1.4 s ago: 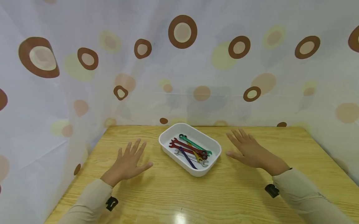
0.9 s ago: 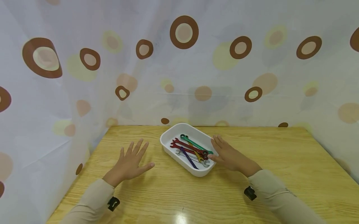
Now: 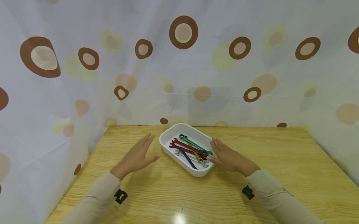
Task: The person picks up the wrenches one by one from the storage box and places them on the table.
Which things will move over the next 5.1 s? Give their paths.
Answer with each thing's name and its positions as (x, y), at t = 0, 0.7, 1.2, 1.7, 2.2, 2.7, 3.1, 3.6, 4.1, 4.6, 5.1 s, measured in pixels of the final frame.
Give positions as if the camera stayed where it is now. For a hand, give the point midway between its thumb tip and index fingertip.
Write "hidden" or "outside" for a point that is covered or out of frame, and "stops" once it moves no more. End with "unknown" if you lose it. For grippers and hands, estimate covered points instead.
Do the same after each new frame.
dark red wrench: (190, 147) (190, 147) (190, 147) (191, 148) (191, 149) (190, 150) (189, 150) (188, 143) (188, 139) (184, 128) (161, 119)
left hand: (163, 143) (194, 142) (197, 145) (197, 147) (195, 149) (195, 149) (195, 150) (197, 143) (196, 138) (193, 126) (167, 113)

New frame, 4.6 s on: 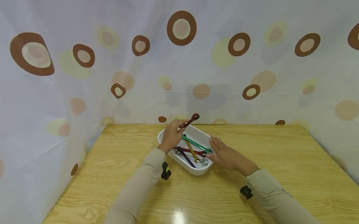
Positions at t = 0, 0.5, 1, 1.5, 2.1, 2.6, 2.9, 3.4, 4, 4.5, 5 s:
dark red wrench: (182, 127) (160, 118) (141, 138) (143, 153) (142, 156) stops
left hand: (191, 124) (166, 111) (149, 128) (152, 143) (151, 149) (150, 151) (150, 151) (150, 150) (150, 150) (162, 133) (192, 138)

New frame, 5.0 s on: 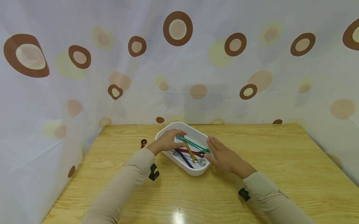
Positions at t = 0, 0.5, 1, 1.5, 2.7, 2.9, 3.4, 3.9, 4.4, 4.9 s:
green wrench: (192, 144) (192, 144) (192, 145) (190, 148) (188, 147) (187, 147) (186, 142) (180, 128) (170, 123) (147, 134)
left hand: (190, 138) (201, 143) (202, 146) (201, 147) (200, 145) (199, 145) (197, 138) (192, 122) (177, 114) (155, 124)

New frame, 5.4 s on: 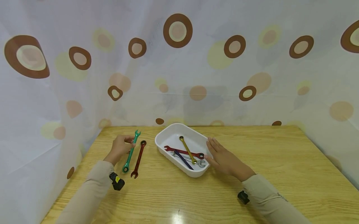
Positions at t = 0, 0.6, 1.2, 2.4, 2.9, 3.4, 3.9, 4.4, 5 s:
green wrench: (132, 151) (130, 157) stops
left hand: (141, 139) (139, 146) (139, 148) (139, 149) (139, 148) (139, 142) (167, 134) (190, 143) (195, 149)

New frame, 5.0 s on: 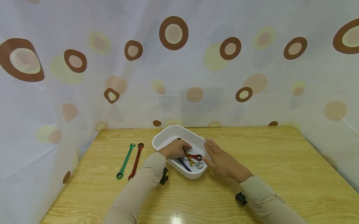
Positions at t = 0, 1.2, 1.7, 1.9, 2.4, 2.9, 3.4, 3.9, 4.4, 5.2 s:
gold wrench: (186, 152) (182, 149) (181, 145) (181, 142) (179, 139) (173, 132) (148, 135) (124, 143) (115, 152) (115, 160)
left hand: (192, 150) (195, 148) (194, 142) (193, 139) (189, 131) (178, 125) (155, 128) (131, 135) (124, 142) (125, 150)

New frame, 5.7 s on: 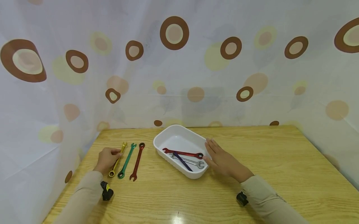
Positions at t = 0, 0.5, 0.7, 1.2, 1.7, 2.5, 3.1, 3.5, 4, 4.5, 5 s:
left hand: (128, 151) (129, 151) (129, 152) (130, 152) (130, 154) (133, 147) (161, 142) (170, 145) stops

